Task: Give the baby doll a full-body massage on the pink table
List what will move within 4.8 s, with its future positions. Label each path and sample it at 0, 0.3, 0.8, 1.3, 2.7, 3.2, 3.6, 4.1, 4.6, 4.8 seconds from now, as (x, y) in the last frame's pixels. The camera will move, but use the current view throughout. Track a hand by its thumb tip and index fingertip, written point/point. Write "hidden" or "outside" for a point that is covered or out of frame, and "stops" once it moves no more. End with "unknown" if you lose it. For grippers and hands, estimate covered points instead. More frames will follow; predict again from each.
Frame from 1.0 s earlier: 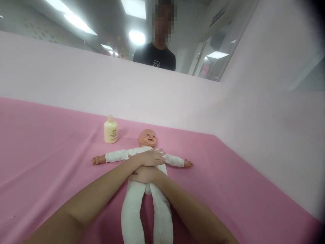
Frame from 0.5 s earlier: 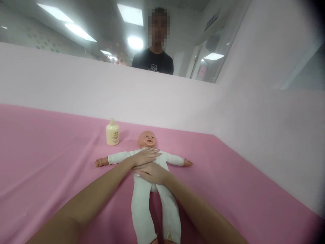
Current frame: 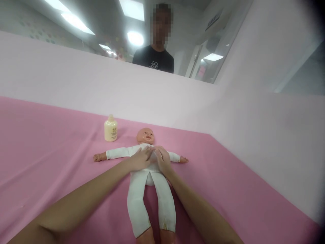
left hand: (154, 159)/(157, 152) (157, 171)/(158, 172) (142, 144)/(148, 150) (145, 148)/(150, 147) (144, 148)/(150, 146) (141, 146)/(145, 146) (134, 146)/(135, 147) (145, 156)/(142, 148) (139, 194)/(145, 174) (140, 217)/(150, 188)
right hand: (155, 149)/(149, 150) (146, 153)/(138, 155) (145, 158)/(150, 149) (148, 160)/(144, 166) (143, 162)/(143, 150) (151, 155)/(147, 149) (164, 151)/(162, 151) (147, 160)/(147, 151) (144, 202)/(142, 177) (141, 227)/(138, 191)

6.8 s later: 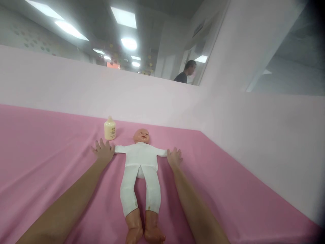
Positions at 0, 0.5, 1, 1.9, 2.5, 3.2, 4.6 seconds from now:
right hand: (169, 149)/(174, 148) (178, 148)/(182, 145) (161, 145)/(168, 137) (163, 145)/(175, 142) (157, 149)/(155, 139) (166, 145)/(175, 140) unknown

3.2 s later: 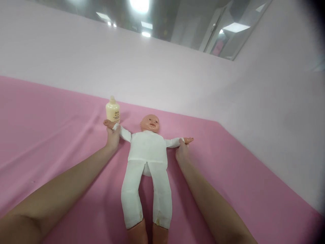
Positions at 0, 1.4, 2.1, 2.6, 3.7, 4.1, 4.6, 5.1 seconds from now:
left hand: (120, 125)/(114, 121) (125, 128)/(117, 117) (126, 128)/(122, 119) (126, 128)/(119, 116) (124, 127)/(118, 120) (132, 137)/(142, 130) unknown

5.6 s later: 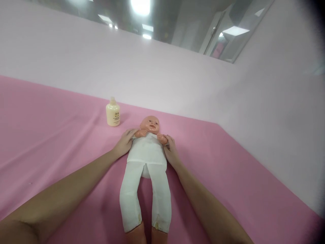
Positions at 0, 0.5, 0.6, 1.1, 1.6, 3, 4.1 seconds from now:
left hand: (132, 138)/(139, 128) (126, 130)/(115, 120) (128, 131)/(118, 119) (132, 139)/(140, 129) (124, 130)/(117, 122) (124, 130)/(121, 124) (120, 127)/(117, 122)
right hand: (165, 146)/(163, 135) (178, 140)/(188, 134) (175, 140)/(182, 132) (166, 147)/(162, 136) (178, 142)/(188, 135) (175, 141)/(186, 131) (176, 141)/(185, 133)

